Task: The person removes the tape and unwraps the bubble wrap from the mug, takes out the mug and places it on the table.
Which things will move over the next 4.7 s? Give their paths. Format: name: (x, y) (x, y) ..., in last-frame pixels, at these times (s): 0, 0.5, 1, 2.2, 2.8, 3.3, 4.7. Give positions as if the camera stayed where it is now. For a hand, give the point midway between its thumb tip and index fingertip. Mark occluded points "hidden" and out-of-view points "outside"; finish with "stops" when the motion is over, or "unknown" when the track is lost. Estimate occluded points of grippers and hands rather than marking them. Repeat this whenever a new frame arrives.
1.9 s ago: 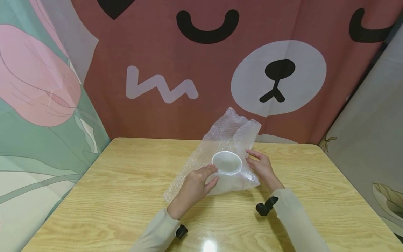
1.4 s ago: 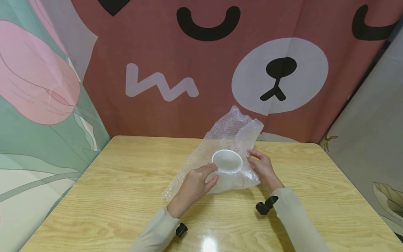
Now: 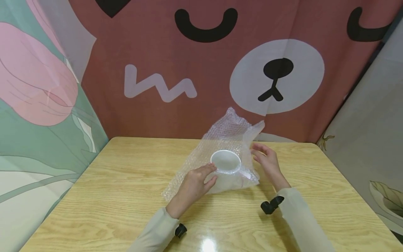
right hand: (255, 147) (253, 144) (248, 151) (253, 152) (257, 152) (262, 155) (266, 166)

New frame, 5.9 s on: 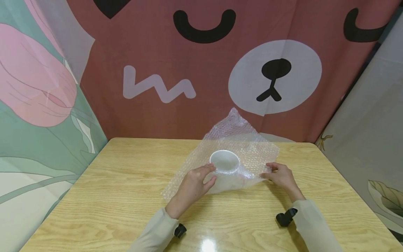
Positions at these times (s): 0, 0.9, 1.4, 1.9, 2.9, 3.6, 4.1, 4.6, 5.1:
right hand: (266, 170) (266, 167) (267, 163) (261, 160) (246, 167) stops

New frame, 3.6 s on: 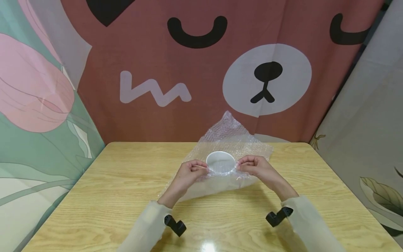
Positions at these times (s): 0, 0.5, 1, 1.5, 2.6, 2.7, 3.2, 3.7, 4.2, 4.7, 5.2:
left hand: (210, 170) (209, 169) (210, 167) (211, 168) (211, 169) (211, 169) (212, 171) (212, 175) (213, 180) (212, 187) (213, 186)
right hand: (240, 167) (241, 165) (240, 165) (239, 166) (243, 168) (243, 168) (245, 171) (245, 176) (248, 180) (250, 186) (250, 182)

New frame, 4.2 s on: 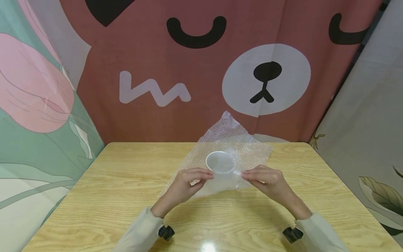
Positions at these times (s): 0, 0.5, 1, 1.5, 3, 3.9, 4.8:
clear bubble wrap sheet: (220, 160) (220, 161) (220, 161) (220, 162) (218, 167) (219, 173) (220, 176)
left hand: (212, 180) (211, 187) (213, 186) (214, 187) (217, 207) (220, 226) (221, 231)
right hand: (247, 180) (249, 186) (249, 182) (249, 186) (256, 208) (256, 218) (258, 216)

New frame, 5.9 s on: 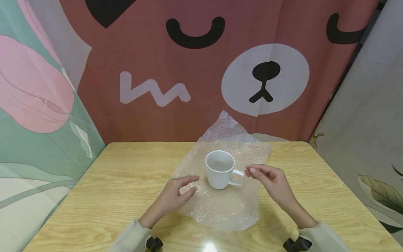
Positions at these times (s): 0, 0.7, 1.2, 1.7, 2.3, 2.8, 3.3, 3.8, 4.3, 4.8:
white ceramic mug: (220, 169) (220, 169) (220, 169) (220, 169) (220, 169) (220, 169) (219, 169) (221, 170) (225, 171) (230, 169)
left hand: (200, 184) (197, 183) (195, 187) (197, 190) (198, 193) (198, 196) (196, 198) (197, 200) stops
right hand: (252, 170) (250, 161) (245, 166) (241, 170) (239, 174) (239, 175) (238, 175) (241, 173) (246, 173) (250, 171)

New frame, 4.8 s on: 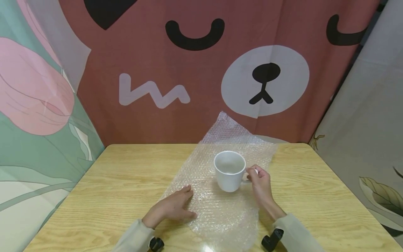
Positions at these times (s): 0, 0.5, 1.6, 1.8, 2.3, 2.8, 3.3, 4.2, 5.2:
white ceramic mug: (230, 171) (234, 168) (259, 160) (266, 159) (279, 159) (286, 161) (291, 164) (290, 164) (288, 163)
right hand: (250, 173) (255, 171) (283, 165) (290, 164) (303, 165) (312, 168) (317, 170) (314, 169) (310, 165)

